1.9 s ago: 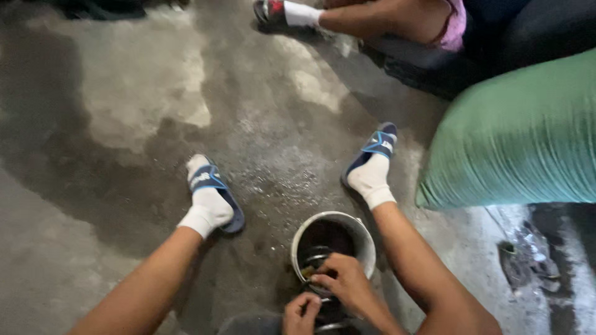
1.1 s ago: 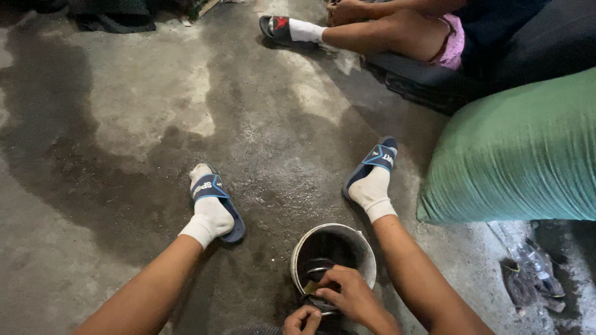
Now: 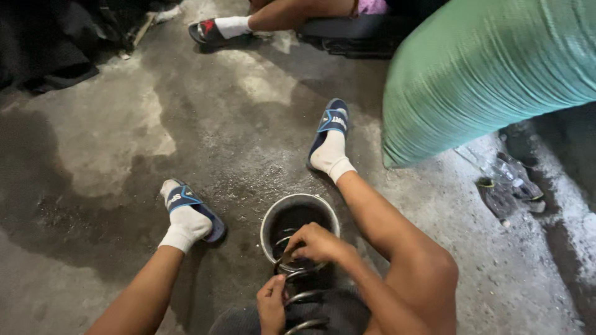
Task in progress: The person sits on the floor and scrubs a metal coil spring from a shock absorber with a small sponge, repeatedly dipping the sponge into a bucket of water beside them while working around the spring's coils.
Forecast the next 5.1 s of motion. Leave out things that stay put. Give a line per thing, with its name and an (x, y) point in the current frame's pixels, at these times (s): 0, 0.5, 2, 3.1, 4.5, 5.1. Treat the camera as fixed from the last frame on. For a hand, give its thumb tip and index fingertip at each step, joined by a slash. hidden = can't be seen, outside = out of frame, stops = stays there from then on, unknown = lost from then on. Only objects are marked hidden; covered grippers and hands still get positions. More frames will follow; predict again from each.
black metal coil spring: (300, 290) (300, 295) (309, 312) (312, 308) (317, 299) (318, 299)
small yellow-green sponge: (286, 258) (287, 258) (296, 268) (298, 245) (305, 246) (293, 260)
left hand: (282, 276)/(290, 284) (278, 279)/(286, 289) (293, 293)/(295, 293) (294, 281)/(301, 287) (300, 280)/(309, 281) (303, 276)/(308, 279)
right hand: (289, 260)/(283, 251) (284, 266)/(279, 257) (301, 267)/(302, 260) (302, 243)/(306, 240) (324, 247)/(310, 241) (303, 257)/(316, 250)

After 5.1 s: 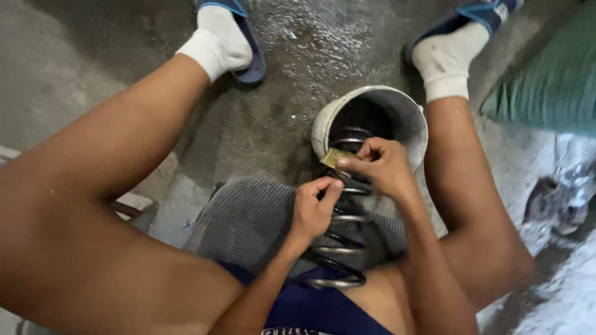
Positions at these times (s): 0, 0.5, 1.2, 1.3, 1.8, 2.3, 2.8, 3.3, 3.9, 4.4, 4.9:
small yellow-green sponge: (334, 159) (339, 159) (364, 129) (366, 129) (351, 126) (345, 131) (343, 131) (334, 133) (348, 134) (352, 135) (356, 130)
left hand: (339, 183)/(339, 187) (347, 183)/(346, 187) (345, 184)/(339, 194) (344, 185)/(343, 189) (341, 182)/(335, 194) (337, 182)/(337, 194) (333, 184)/(333, 194) (333, 184)/(331, 196) stops
right hand: (349, 163)/(366, 164) (352, 160)/(361, 158) (378, 129)/(376, 130) (378, 131)/(374, 124) (363, 128)/(366, 129) (355, 131)/(355, 129) (351, 132)/(351, 133) (351, 131)/(358, 133) (349, 129)/(348, 129) (347, 129)/(345, 128) (350, 128)/(353, 132)

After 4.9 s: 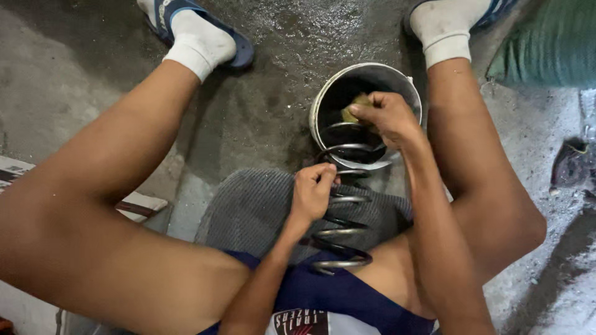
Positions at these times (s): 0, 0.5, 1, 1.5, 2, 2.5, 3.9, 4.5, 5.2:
black metal coil spring: (345, 198) (344, 197) (343, 195) (343, 194) (342, 193) (334, 198) (333, 194) (377, 189) (379, 178)
small yellow-green sponge: (355, 110) (351, 106) (342, 99) (353, 99) (398, 92) (355, 109) (346, 102) (364, 61) (359, 82)
left hand: (333, 167)/(334, 180) (333, 167)/(334, 176) (331, 164)/(333, 178) (331, 163)/(331, 176) (330, 162)/(329, 159) (343, 103)/(343, 92) (358, 98)/(348, 94) (375, 55)/(360, 57) (367, 73)/(360, 65)
right hand: (348, 108)/(353, 112) (347, 110)/(355, 113) (347, 115)/(361, 119) (341, 110)/(356, 116) (397, 75)/(388, 81) (391, 78)/(365, 102) (316, 229)/(315, 189) (387, 207)/(363, 185) (409, 211)/(380, 187)

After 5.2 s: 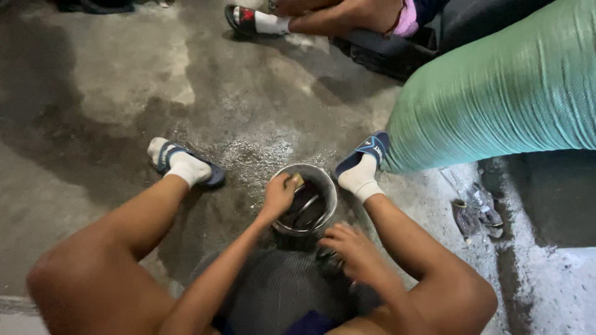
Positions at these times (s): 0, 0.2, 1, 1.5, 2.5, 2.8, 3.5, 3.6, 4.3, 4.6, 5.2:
black metal coil spring: (321, 237) (323, 237) (318, 249) (317, 245) (316, 243) (317, 244) (317, 248) (319, 249) (322, 253) (323, 251) (318, 251)
small yellow-green sponge: (295, 181) (295, 185) (286, 192) (275, 204) (311, 211) (308, 216) (304, 216) (306, 214) (310, 204) (323, 204) (301, 214)
left hand: (298, 174)/(294, 172) (297, 180)/(294, 178) (285, 191)/(282, 192) (267, 202)/(278, 204) (285, 207)/(289, 222) (285, 208)/(288, 223) (285, 208)/(290, 221) (285, 209)/(290, 223) (284, 211)/(288, 229) stops
right hand: (353, 263)/(325, 246) (344, 264)/(321, 244) (312, 254)/(316, 214) (309, 210)/(309, 201) (306, 199)/(303, 195) (304, 203)/(306, 203) (301, 204)/(304, 205) (303, 199)/(306, 200) (318, 188)/(316, 188) (317, 201)/(311, 192) (303, 209)/(301, 200)

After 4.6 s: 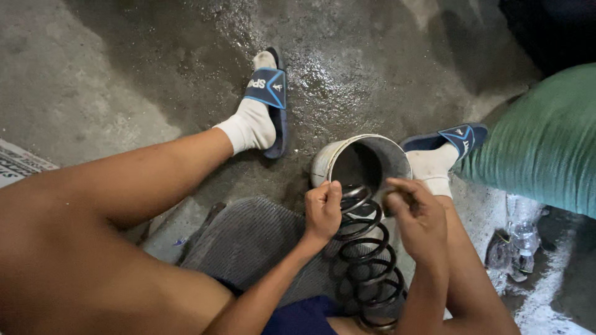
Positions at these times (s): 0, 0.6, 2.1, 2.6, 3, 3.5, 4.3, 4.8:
small yellow-green sponge: (390, 203) (360, 202) (352, 199) (368, 195) (347, 198) (339, 202) (338, 198) (351, 189)
right hand: (385, 195)/(382, 180) (365, 197)/(367, 185) (361, 190)/(366, 195) (372, 187)/(372, 187) (362, 188)/(366, 191) (346, 196)/(349, 191) (338, 202)/(344, 194) (356, 186)/(359, 185)

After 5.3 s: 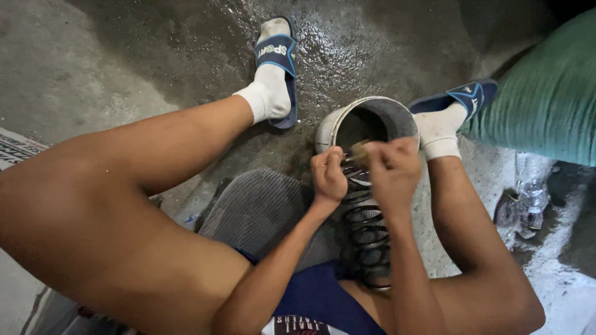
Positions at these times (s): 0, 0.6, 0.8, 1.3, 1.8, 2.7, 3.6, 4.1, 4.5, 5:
small yellow-green sponge: (360, 153) (365, 146) (349, 157) (346, 159) (349, 156) hidden (392, 147) (393, 149) (366, 157) (362, 160)
left hand: (336, 150)/(339, 162) (334, 148)/(337, 161) (333, 147)/(338, 161) (332, 147)/(335, 160) (331, 147)/(335, 163) (337, 147)/(338, 160) (347, 145)/(342, 163) (355, 141)/(351, 160) (353, 143)/(353, 162) (351, 141)/(357, 158)
right hand: (371, 145)/(372, 143) (372, 143)/(374, 144) (362, 148)/(366, 149) (350, 156)/(358, 159) (345, 158)/(353, 158) (409, 130)/(410, 130) (385, 134)/(383, 138) (394, 138)/(390, 140) (375, 148)/(378, 148) (369, 152)/(378, 154)

